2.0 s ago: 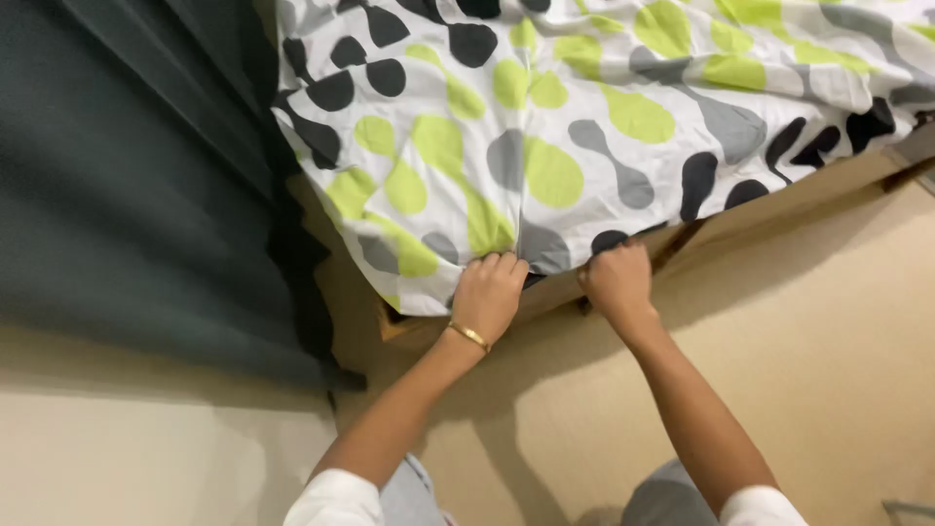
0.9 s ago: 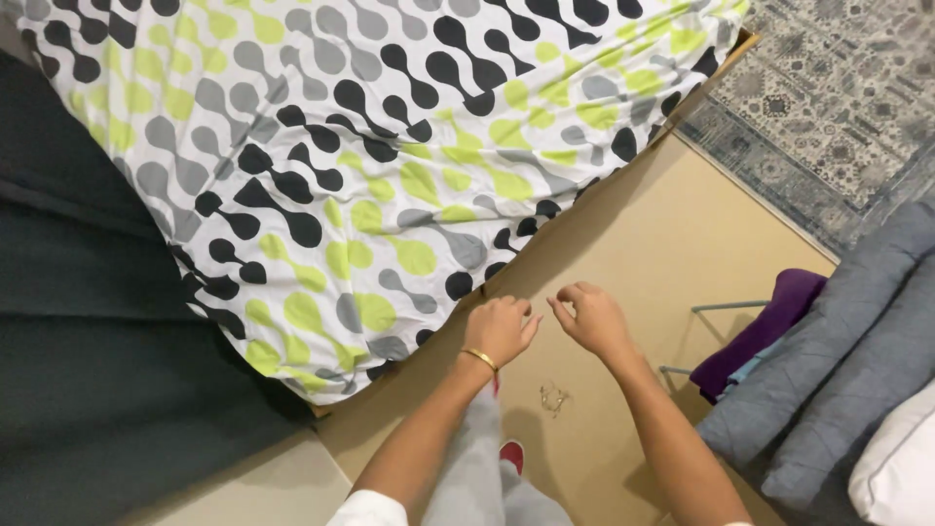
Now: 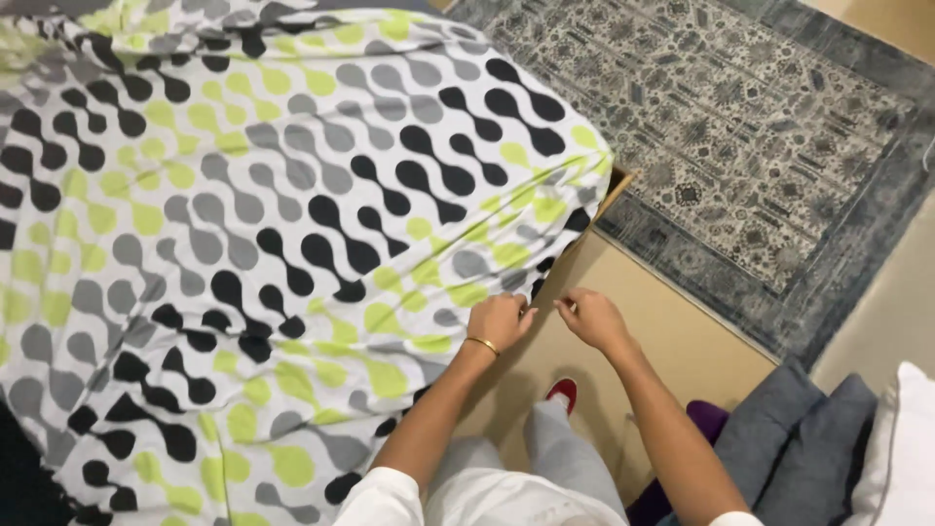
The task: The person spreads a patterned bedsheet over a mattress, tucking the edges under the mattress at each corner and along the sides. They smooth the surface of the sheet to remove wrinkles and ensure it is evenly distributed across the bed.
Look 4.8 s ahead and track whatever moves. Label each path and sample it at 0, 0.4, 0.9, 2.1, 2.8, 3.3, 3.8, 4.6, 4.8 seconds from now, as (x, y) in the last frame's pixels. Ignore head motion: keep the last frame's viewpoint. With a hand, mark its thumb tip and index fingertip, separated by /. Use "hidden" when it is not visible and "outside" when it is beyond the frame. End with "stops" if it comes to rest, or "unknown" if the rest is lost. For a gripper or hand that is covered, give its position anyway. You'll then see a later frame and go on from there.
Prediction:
white bedsheet with green, gray and black pattern: (248, 226) (248, 226) (397, 136) (403, 149) (399, 148) (389, 138) (407, 130) (447, 101) (427, 99)
left hand: (531, 313)/(519, 314) (590, 213)/(578, 217) (587, 156)/(591, 139) (588, 139)/(585, 136) (580, 132)/(574, 126) (558, 118)/(557, 114) (581, 155)/(578, 150) (583, 161)/(577, 158) (587, 148)/(580, 153)
right hand: (561, 306)/(565, 307) (603, 213)/(606, 217) (608, 184)/(610, 190) (605, 167)/(604, 168) (601, 191)/(599, 193) (579, 187)/(587, 197) (594, 190)/(590, 191) (599, 178)/(589, 187) (575, 210)/(570, 215)

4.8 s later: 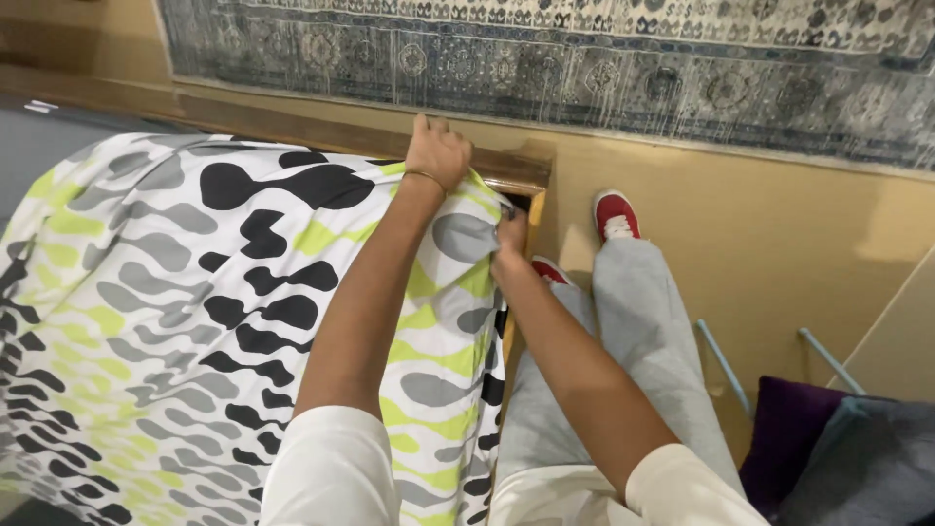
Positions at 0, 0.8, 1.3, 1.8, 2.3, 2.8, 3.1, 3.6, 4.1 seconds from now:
white bedsheet with green, gray and black pattern: (197, 329) (202, 320) (166, 351) (176, 363) (137, 408) (103, 410) (82, 432) (35, 453) outside
left hand: (458, 150)/(456, 151) (459, 157)/(445, 149) (335, 173)/(327, 172) (312, 154)/(312, 161) (200, 188)/(220, 202) (121, 160)/(162, 182) (94, 189)/(126, 222) (29, 232)/(39, 260) outside
right hand: (505, 210)/(505, 211) (493, 196)/(498, 196) (463, 191)/(472, 188) (448, 168)/(452, 159) (237, 167)/(249, 158) (278, 158)/(283, 148) (135, 134)/(147, 134) (2, 192)/(13, 197) outside

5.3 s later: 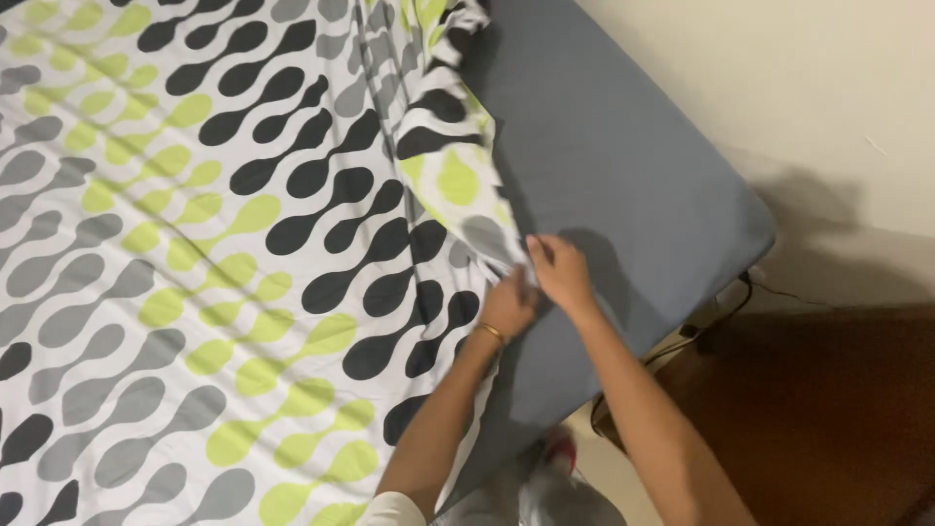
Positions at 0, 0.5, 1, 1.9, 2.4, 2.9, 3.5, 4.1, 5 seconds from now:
white bedsheet with green, gray and black pattern: (219, 234) (321, 183) (438, 131) (418, 132) (394, 181) (431, 167) (564, 117) (612, 107) (612, 119)
left hand: (534, 292)/(525, 277) (634, 293)/(605, 263) (696, 172)/(645, 177) (784, 265)/(762, 247) (723, 347)/(715, 348) (754, 304)/(736, 311) (724, 192)/(724, 182) (742, 195)/(740, 184) (783, 223)/(773, 217)
right hand: (529, 239)/(534, 244) (616, 180)/(606, 186) (719, 214)/(708, 209) (768, 214)/(765, 231) (763, 223)/(765, 237) (746, 234)/(753, 236) (773, 222)/(750, 242) (770, 229)/(762, 246) (730, 276)/(723, 287)

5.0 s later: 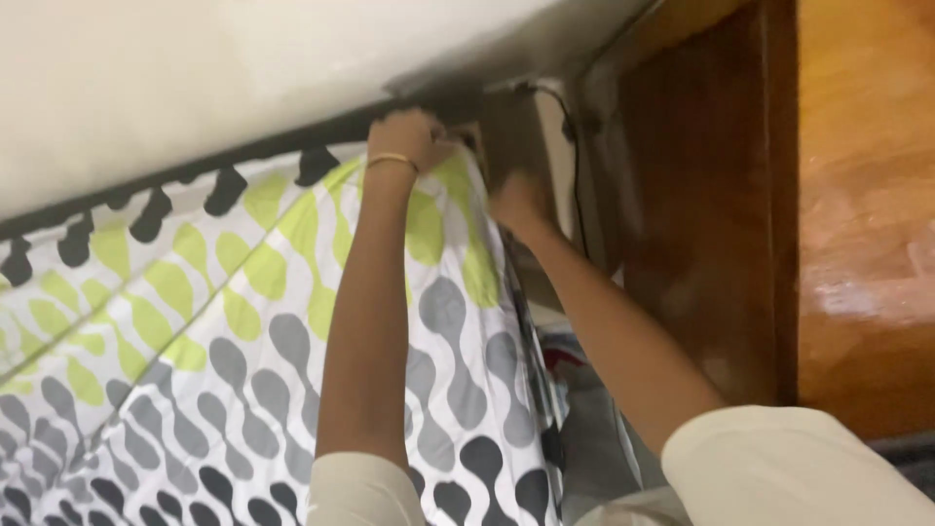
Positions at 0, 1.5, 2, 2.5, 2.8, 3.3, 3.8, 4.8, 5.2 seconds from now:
white bedsheet with green, gray and black pattern: (234, 373) (224, 349) (201, 374) (186, 400) (164, 444) (173, 519) (161, 516) (273, 514) outside
left hand: (449, 146)/(440, 143) (438, 153)/(435, 156) (379, 142)/(368, 149) (345, 162)/(338, 166) (259, 225)/(256, 213) (273, 193)/(283, 196) (160, 304)/(157, 309) (150, 309)/(146, 301) (373, 504)/(343, 512)
right hand: (495, 197)/(506, 204) (450, 144)/(469, 162) (454, 169)/(461, 178) (451, 154)/(460, 157) (424, 151)/(429, 145) (360, 230)/(352, 174) (340, 189)/(323, 151) (171, 163)/(171, 151) (267, 420)/(260, 418)

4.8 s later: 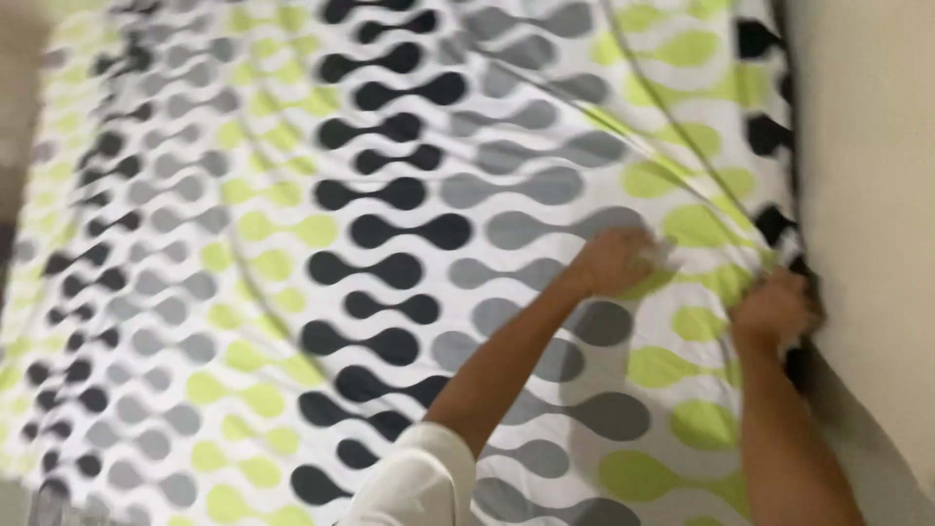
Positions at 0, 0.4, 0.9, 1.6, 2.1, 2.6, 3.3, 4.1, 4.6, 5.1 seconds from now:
white bedsheet with green, gray and black pattern: (365, 234) (287, 279) (231, 311) (249, 390) (219, 405) (208, 434) (181, 446) (187, 413) (227, 392) (167, 409)
left hand: (649, 268)/(650, 246) (374, 376)/(368, 335) (276, 367)/(288, 360) (167, 447)/(154, 453) (155, 478)/(179, 488) (118, 507)/(153, 493) (107, 499)/(173, 467) (146, 503)/(207, 478) (188, 461)/(210, 449) (134, 483)/(160, 473)
right hand: (770, 279)/(781, 284) (509, 353)/(514, 351) (352, 423)/(358, 397) (378, 496)/(392, 490) (342, 521)/(346, 519) outside outside/(356, 511) outside/(316, 512) (319, 521)/(332, 505) outside/(269, 520)

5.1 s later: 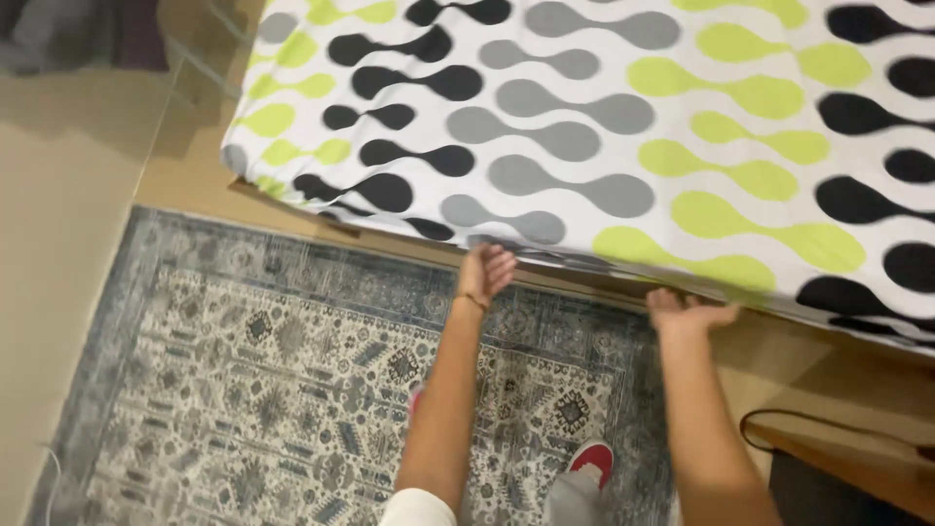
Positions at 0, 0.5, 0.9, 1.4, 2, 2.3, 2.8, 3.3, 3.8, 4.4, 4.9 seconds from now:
white bedsheet with green, gray and black pattern: (628, 124) (432, 103) (402, 82) (379, 47) (445, 118) (412, 109) (415, 105) (418, 116) (413, 122) (432, 120) (429, 131)
left hand: (485, 243)/(498, 246) (272, 244)/(288, 242) (208, 149)/(229, 165) (230, 107)/(267, 133) (267, 138)/(296, 151) (268, 142)/(297, 159) (252, 147)/(273, 155) (245, 179)/(250, 187) (284, 201)/(279, 212) (302, 210)/(305, 221) (263, 210)/(267, 220)
right hand: (749, 297)/(699, 294) (387, 208)/(380, 221) (351, 197)/(331, 190) (308, 173)/(326, 158) (274, 176)/(294, 197) (266, 161)/(301, 190) (299, 189)/(316, 200) (328, 219)/(334, 218) (336, 195)/(349, 185) (322, 209)/(336, 212) (339, 216)/(341, 218)

